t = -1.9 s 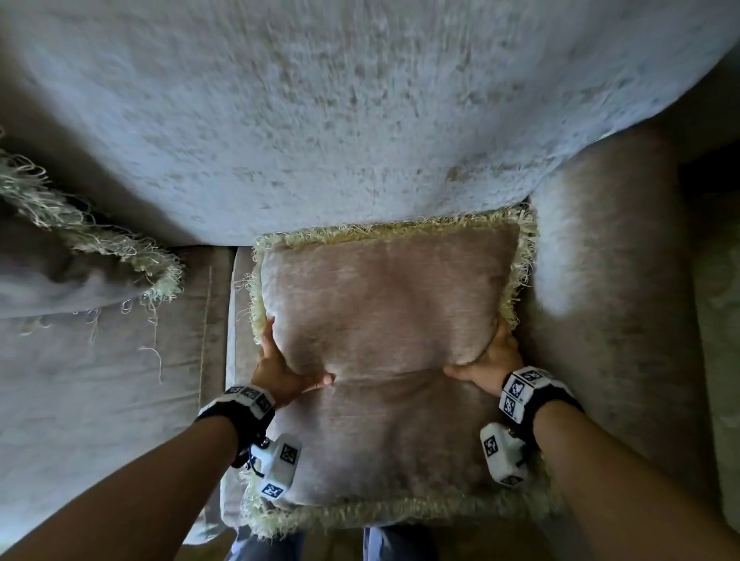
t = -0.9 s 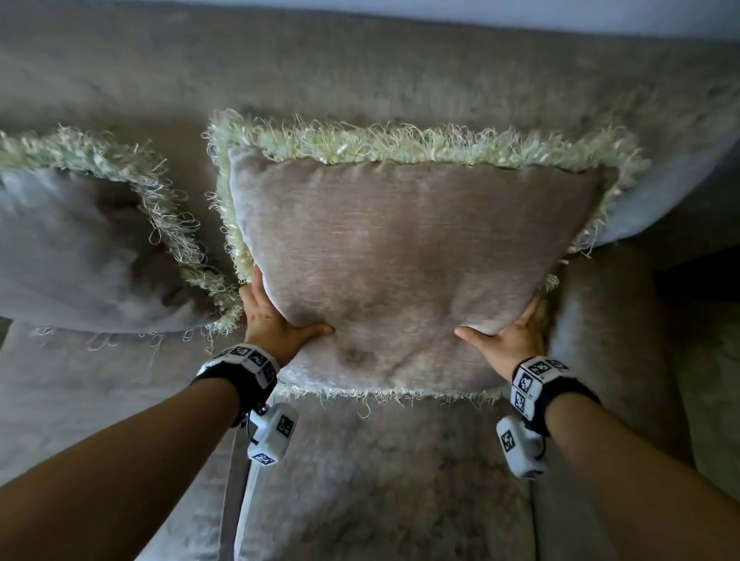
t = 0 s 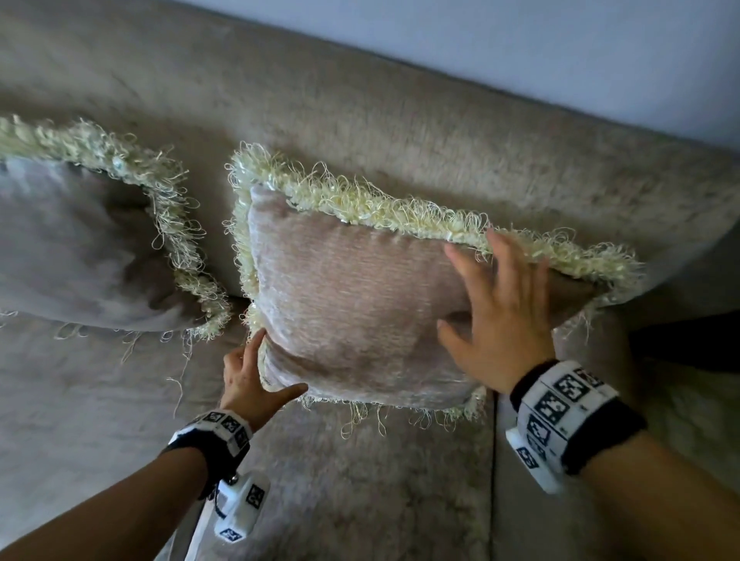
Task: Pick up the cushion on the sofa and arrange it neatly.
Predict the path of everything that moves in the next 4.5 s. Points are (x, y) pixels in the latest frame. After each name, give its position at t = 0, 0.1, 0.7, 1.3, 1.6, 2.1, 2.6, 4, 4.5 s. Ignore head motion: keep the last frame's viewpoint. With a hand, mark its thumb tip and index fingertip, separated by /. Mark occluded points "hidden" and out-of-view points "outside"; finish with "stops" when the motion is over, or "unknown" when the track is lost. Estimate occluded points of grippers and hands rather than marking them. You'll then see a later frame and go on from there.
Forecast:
taupe cushion with cream fringe: (399, 301) (399, 299) (388, 300) (417, 287) (417, 264) (414, 266) (411, 267) (423, 261) (428, 307)
left hand: (307, 388)/(263, 329) (310, 381)/(260, 325) (320, 371)/(267, 313) (322, 380)/(284, 291) (299, 346)/(284, 244) (313, 332)/(305, 241) (321, 336)/(303, 252) (353, 332)/(343, 235) (321, 316)/(334, 245)
right hand: (434, 327)/(450, 244) (409, 325)/(416, 234) (404, 320)/(417, 246) (480, 349)/(533, 275) (495, 345)/(563, 273) (468, 337)/(524, 276) (472, 366)/(532, 290) (489, 339)/(537, 272) (506, 362)/(544, 297)

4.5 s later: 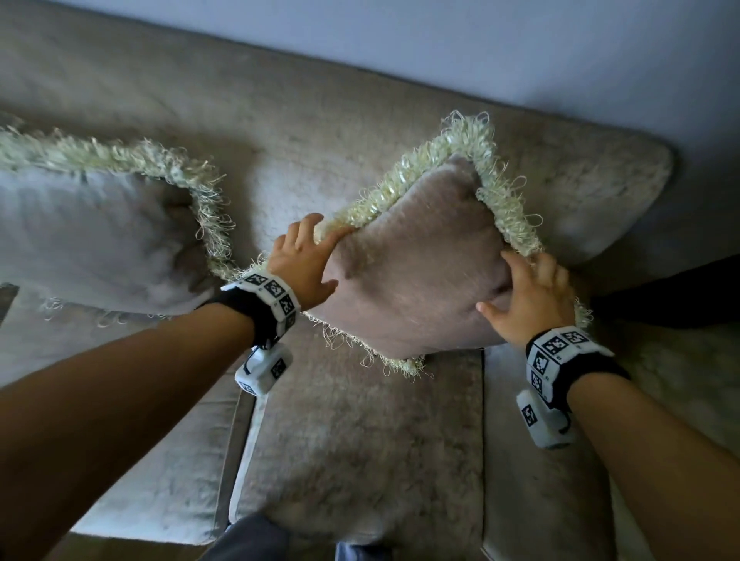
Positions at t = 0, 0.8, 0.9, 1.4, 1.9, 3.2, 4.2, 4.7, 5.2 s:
taupe cushion with cream fringe: (92, 234) (92, 234) (92, 234) (92, 234) (98, 222) (60, 203) (43, 191) outside outside
left hand: (336, 284)/(343, 228) (144, 363)/(140, 345) (112, 358)/(104, 336) outside (32, 277)/(3, 241) outside outside outside outside
right hand: (480, 309)/(507, 258) (263, 326)/(267, 306) (227, 318)/(232, 296) outside (2, 232)/(13, 160) (57, 227)/(120, 173) (70, 243)/(121, 189) (65, 267)/(79, 227) outside

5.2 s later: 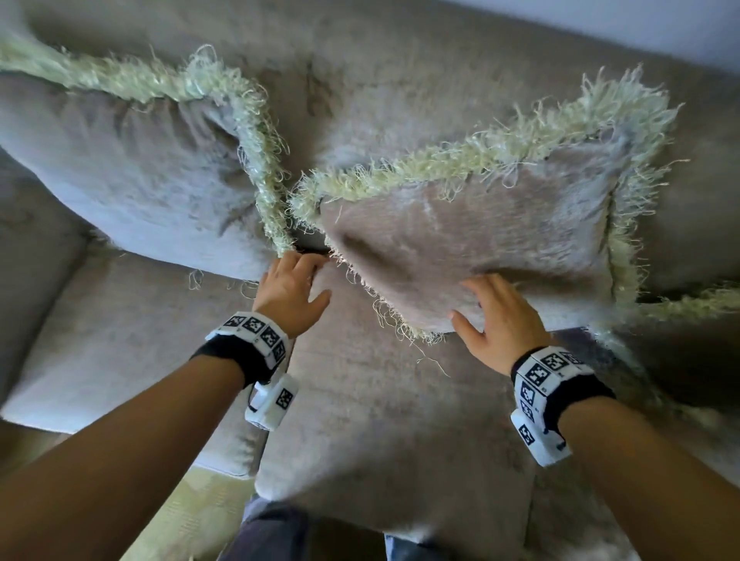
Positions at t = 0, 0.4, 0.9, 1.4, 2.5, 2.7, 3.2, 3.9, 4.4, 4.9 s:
taupe cushion with cream fringe: (145, 174) (145, 174) (145, 174) (152, 165) (185, 167) (146, 124) (176, 142) (181, 146) (183, 154) (271, 206)
left hand: (330, 292)/(321, 262) (232, 282)/(228, 256) (155, 265)/(141, 240) (44, 204)/(9, 169) (75, 204)/(59, 142) outside (72, 153)/(52, 64) (65, 143)/(46, 71) (60, 154)/(39, 81) outside
right hand: (455, 315)/(461, 288) (349, 293)/(359, 274) (256, 254)/(262, 232) (46, 139)/(58, 102) (107, 151)/(158, 105) (104, 126)/(165, 69) (154, 165)/(213, 122) (163, 168)/(219, 130) (163, 174)/(217, 132) (102, 147)/(136, 128)

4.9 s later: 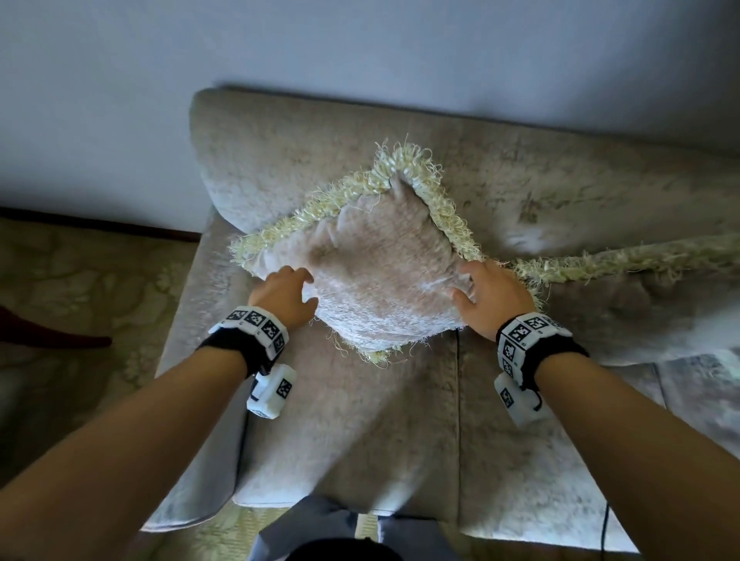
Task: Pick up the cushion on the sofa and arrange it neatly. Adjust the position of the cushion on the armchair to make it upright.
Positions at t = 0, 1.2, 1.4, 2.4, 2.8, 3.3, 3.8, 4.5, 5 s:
left hand: (317, 298)/(311, 281) outside unknown
right hand: (456, 289)/(462, 269) outside outside unknown

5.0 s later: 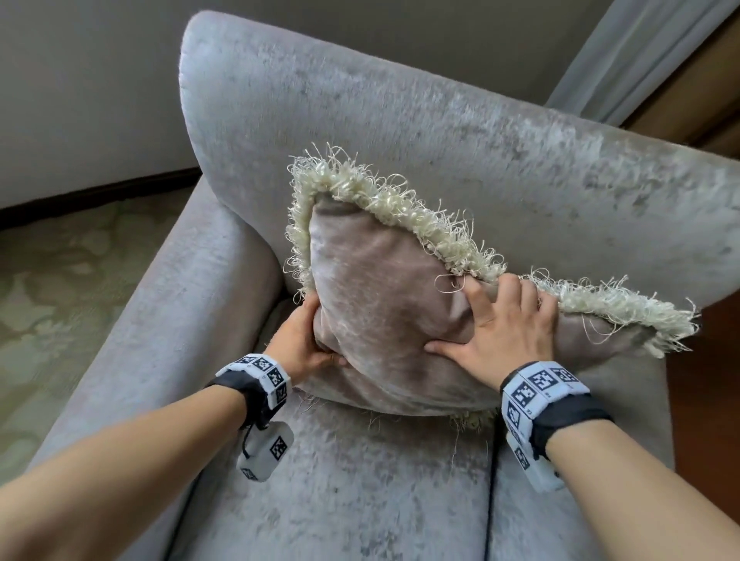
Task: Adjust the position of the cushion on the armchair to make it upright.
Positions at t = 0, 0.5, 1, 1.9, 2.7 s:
taupe cushion with cream fringe: (422, 315) (455, 266) (437, 272) (443, 273) (450, 268)
left hand: (355, 362)/(340, 288) (365, 299)/(391, 192) (364, 304)/(378, 213) (377, 331)/(391, 227) (392, 321)/(386, 226)
right hand: (425, 350)/(469, 286) (497, 332)/(589, 279) (470, 326)/(545, 285) (478, 342)/(547, 286) (492, 334)/(554, 293)

